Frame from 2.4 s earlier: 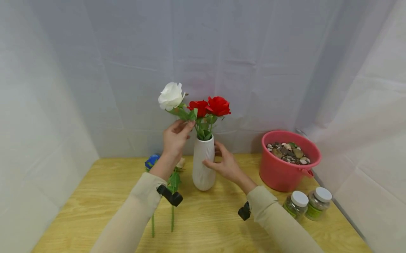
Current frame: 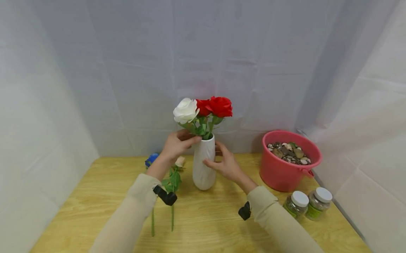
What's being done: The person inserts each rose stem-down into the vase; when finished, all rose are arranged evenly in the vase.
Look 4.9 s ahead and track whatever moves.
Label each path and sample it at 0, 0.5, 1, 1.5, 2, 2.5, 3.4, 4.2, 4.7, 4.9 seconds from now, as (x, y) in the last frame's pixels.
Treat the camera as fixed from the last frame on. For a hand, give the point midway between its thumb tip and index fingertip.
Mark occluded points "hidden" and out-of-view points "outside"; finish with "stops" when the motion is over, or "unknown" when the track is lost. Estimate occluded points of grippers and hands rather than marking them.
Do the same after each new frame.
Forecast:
blue rose: (152, 160) (152, 160) (152, 160) (152, 160) (152, 160) (154, 163) (144, 139) (112, 115) (103, 103) (104, 101)
left hand: (193, 133) (176, 138) (156, 153) (147, 170) (146, 178) (149, 180) (150, 162) (145, 136) (146, 123) (147, 120)

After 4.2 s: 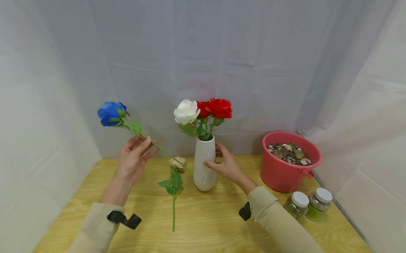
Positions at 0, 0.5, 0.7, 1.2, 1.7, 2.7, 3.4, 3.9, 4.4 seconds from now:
blue rose: (113, 115) (105, 103) (105, 102) (113, 96) (141, 92) (180, 107) (176, 108) (178, 105) (186, 112)
left hand: (146, 137) (147, 124) (148, 121) (157, 118) (175, 122) (196, 136) (193, 134) (188, 124) (194, 131)

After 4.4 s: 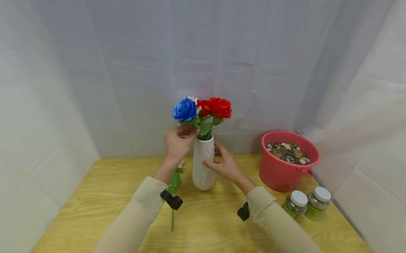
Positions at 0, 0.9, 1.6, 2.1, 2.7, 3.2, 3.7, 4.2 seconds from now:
blue rose: (185, 111) (192, 120) stops
peach rose: (181, 165) (181, 165) (181, 165) (181, 165) (176, 162) (176, 162) (179, 152) (151, 130)
left hand: (193, 131) (194, 139) (171, 160) (168, 178) (171, 184) (170, 189) (170, 182) (165, 164)

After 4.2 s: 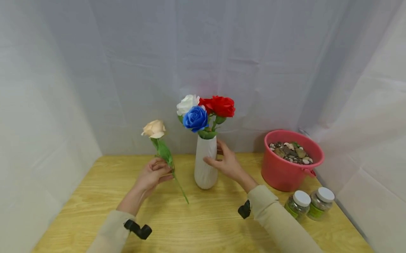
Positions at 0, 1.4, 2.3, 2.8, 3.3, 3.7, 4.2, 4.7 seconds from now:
peach rose: (154, 130) (118, 98) (160, 97) (170, 97) (178, 104) (176, 105) (178, 105) (179, 107)
left hand: (167, 163) (166, 123) (184, 128) (186, 131) (191, 135) (187, 133) (186, 125) (187, 125)

